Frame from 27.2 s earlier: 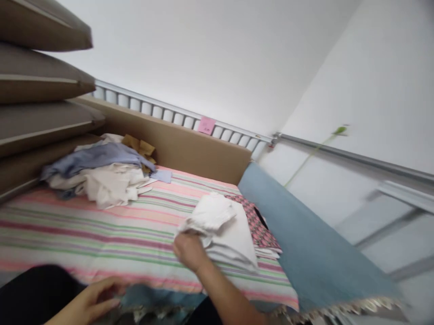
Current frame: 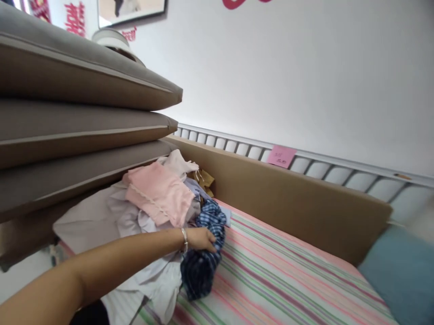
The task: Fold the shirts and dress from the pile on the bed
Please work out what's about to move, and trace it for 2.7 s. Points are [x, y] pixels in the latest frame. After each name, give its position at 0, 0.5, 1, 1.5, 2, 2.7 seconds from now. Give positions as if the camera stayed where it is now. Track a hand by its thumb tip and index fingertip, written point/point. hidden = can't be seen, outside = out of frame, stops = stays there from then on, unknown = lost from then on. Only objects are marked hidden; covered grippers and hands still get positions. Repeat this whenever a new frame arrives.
blue plaid shirt: [204, 248] [217, 285] [161, 190] [144, 192] stops
left hand: [215, 252]/[206, 248] [216, 187]/[206, 196] [148, 198]/[146, 194] [176, 257]/[162, 288] [161, 241]/[151, 299] [152, 256]/[152, 303]

